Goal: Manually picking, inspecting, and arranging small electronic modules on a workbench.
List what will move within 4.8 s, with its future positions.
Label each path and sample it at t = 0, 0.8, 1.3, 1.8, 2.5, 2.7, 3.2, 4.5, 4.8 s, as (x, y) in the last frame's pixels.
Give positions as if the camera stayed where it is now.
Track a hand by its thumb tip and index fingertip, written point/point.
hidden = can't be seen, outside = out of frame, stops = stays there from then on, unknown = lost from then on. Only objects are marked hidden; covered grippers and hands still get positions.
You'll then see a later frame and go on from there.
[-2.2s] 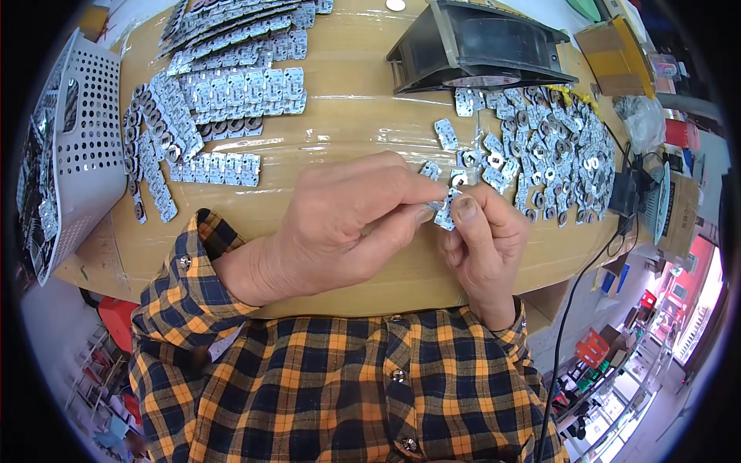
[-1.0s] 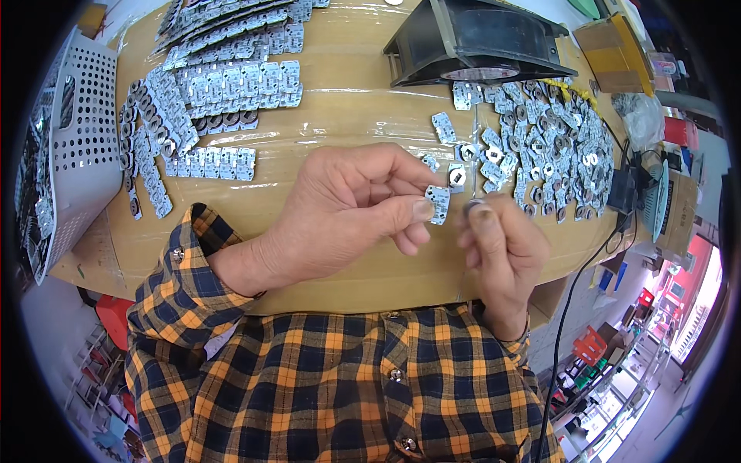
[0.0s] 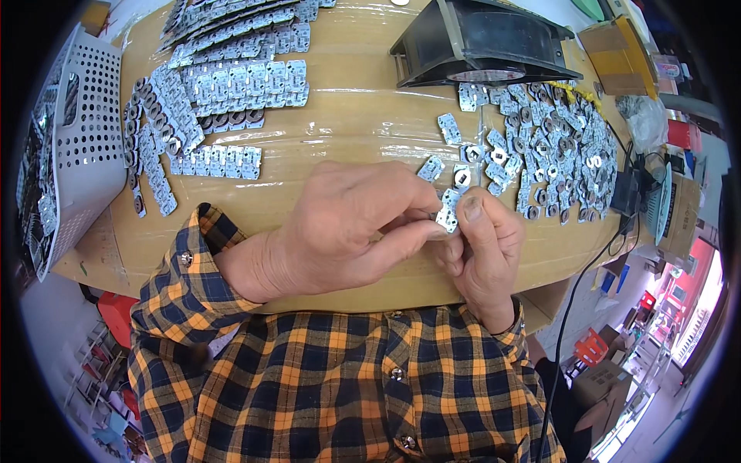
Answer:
strip of small circuit boards: (215, 161) (235, 169) (398, 194) (423, 199) (427, 215) (425, 230) (412, 238) (438, 210) (433, 193)
silver coin cell battery: hidden (490, 182) (476, 210) (484, 209) (493, 208) (485, 221) (466, 237) hidden hidden
left hand: (428, 231)/(435, 208) (221, 183)/(232, 150) (368, 234)/(416, 235) (382, 240)/(403, 232) (441, 224)/(442, 217) (433, 244)/(442, 232) (425, 258)/(429, 240) (406, 207)/(437, 193) (407, 195)/(430, 179)
right hand: (473, 198)/(453, 236) (495, 180)/(463, 200) (497, 189)/(463, 215) (462, 197)/(431, 210) (503, 209)/(473, 219) (493, 218)/(471, 233) (469, 236)/(459, 251) (469, 200)/(454, 230) (467, 191)/(457, 224)

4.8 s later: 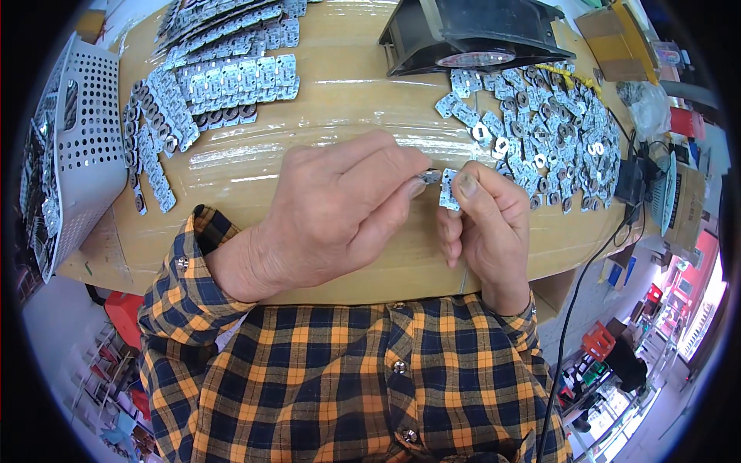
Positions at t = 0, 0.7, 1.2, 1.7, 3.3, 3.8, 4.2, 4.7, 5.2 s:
strip of small circuit boards: (426, 177) (405, 199) (399, 209) (385, 189) (396, 197) (394, 193) (399, 198) (393, 184) (421, 193)
silver coin cell battery: hidden (477, 197) (456, 216) hidden (457, 207) (454, 206) (447, 208) hidden hidden
left hand: (401, 181)/(423, 164) (421, 210)/(429, 201) (417, 222)/(418, 218) (417, 198)/(420, 188) (423, 211)/(438, 197) (422, 209)/(437, 195) (418, 197)/(425, 181) (418, 197)/(430, 174) (407, 197)/(435, 180)
right hand: (463, 176)/(455, 211) (486, 194)/(474, 215) (455, 213)/(453, 230) (460, 182)/(451, 218) (455, 208)/(452, 228) (459, 202)/(450, 225) (434, 213)/(442, 222) (466, 177)/(460, 213) (456, 184)/(451, 215)

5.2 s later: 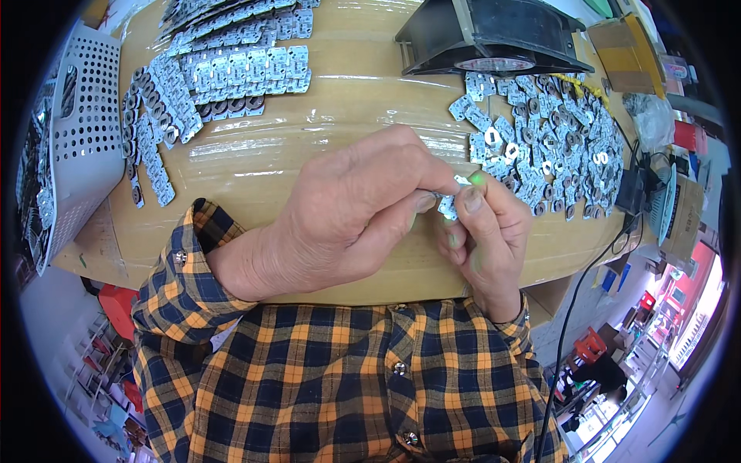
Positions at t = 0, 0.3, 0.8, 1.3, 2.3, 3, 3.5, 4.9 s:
strip of small circuit boards: (433, 197) (429, 186) (427, 185) (419, 177) (422, 208) (425, 214) (424, 195) (436, 193)
silver coin cell battery: hidden hidden hidden (508, 182) (464, 231) (461, 232) hidden (475, 203)
small circuit board module: (452, 199) (451, 199) (456, 196) (465, 171) (463, 171) (463, 171) (463, 171) hidden
small circuit board module: hidden hidden hidden hidden hidden hidden (461, 207) (459, 173)
left hand: (417, 200)/(448, 185) (416, 193)/(446, 178) (415, 193)/(432, 178) (429, 190)/(441, 175) (428, 226)/(436, 215) (421, 225)/(425, 213) (432, 213)/(445, 189) (428, 206)/(446, 183)
right hand: (467, 189)/(459, 219) (465, 190)/(459, 222) (468, 186)/(463, 219) (512, 188)/(506, 208) (466, 231)/(458, 250) (441, 234)/(450, 239) (475, 198)/(459, 227) (473, 201)/(470, 215)

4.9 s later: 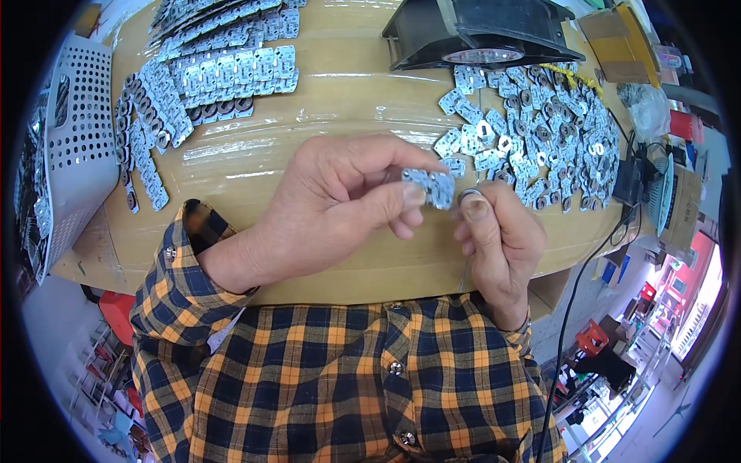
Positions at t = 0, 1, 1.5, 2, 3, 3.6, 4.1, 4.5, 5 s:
strip of small circuit boards: (428, 188) (428, 204) (429, 192) (430, 186) (440, 211) (449, 200) (499, 169) hidden hidden
strip of small circuit boards: (240, 67) (240, 67) (240, 67) (240, 67) (240, 67) (240, 67) (240, 67) (274, 63) (396, 204)
silver coin cell battery: (469, 197) hidden hidden hidden hidden hidden hidden hidden (494, 190)
left hand: (421, 201)/(438, 178) (428, 207)/(436, 197) (407, 197)/(431, 178) (408, 193)/(433, 174) (429, 213)/(439, 195) (425, 220)/(437, 197) (409, 175)/(410, 148) (250, 75)/(262, 46) (397, 197)/(404, 172)
right hand: (467, 195)/(465, 210) (467, 193)/(446, 232) (462, 191)/(443, 224) (464, 185)/(444, 221) (455, 204)/(441, 227) (477, 185)/(455, 223) (513, 177)/(503, 202) (542, 171)/(530, 186) (504, 190)/(476, 199)

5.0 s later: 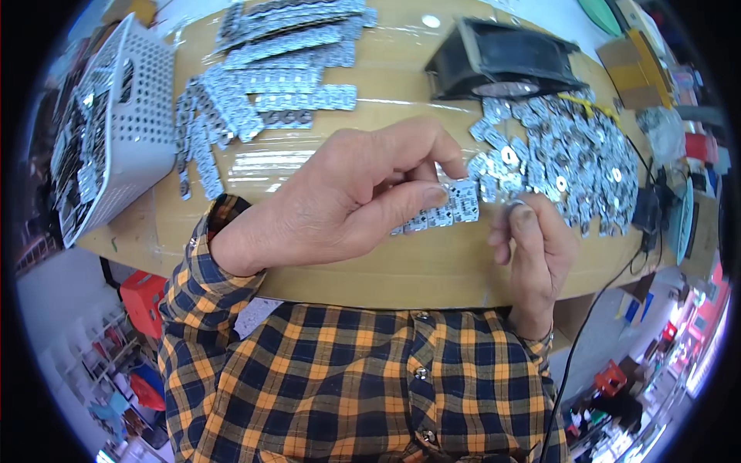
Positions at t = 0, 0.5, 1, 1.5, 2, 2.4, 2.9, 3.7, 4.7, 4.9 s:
strip of small circuit boards: (431, 208) (431, 222) (431, 206) (426, 217) (417, 198) (449, 199) (438, 202) (420, 208) (444, 206) (437, 201)
silver coin cell battery: (515, 207) (491, 221) (468, 220) hidden hidden hidden hidden (469, 220) hidden hidden
left hand: (431, 203)/(438, 183) (436, 231)/(471, 209) (431, 213)/(431, 198) (426, 214)/(435, 207) (438, 215)/(449, 197) (426, 198)/(453, 185) (428, 198)/(454, 186) (431, 216)/(438, 212) (432, 208)/(453, 198) (431, 209)/(449, 196)
right hand: (524, 206)/(499, 216) (499, 217)/(483, 241) (456, 225)/(465, 228) (454, 217)/(460, 228) (485, 196)/(470, 225) (479, 198)/(470, 223) (484, 190)/(473, 221) (472, 217)/(463, 236) (482, 206)/(470, 231) (483, 205)/(470, 230)

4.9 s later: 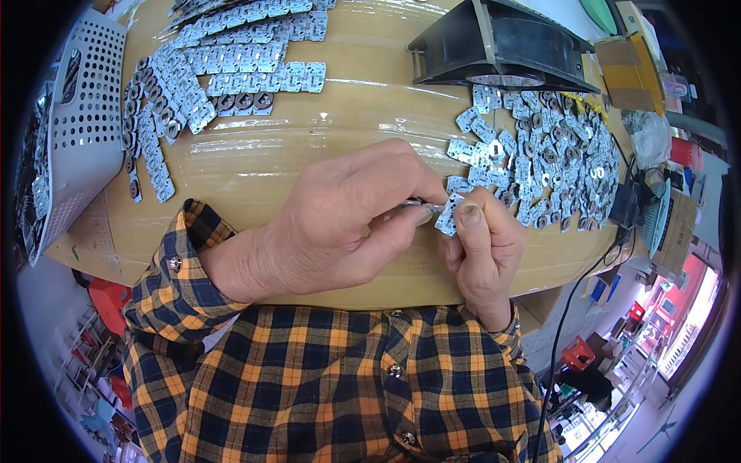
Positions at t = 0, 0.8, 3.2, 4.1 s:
strip of small circuit boards: (417, 204) (419, 196) (413, 184) (416, 186)
small circuit board module: (449, 214) (453, 198) hidden hidden
left hand: (409, 211)/(432, 200) (415, 203)/(430, 190) (401, 188)/(428, 175) (421, 197)/(437, 174)
right hand: (466, 206)/(449, 230) (471, 182)/(459, 220) (470, 186)/(461, 223) (477, 211)/(464, 225)

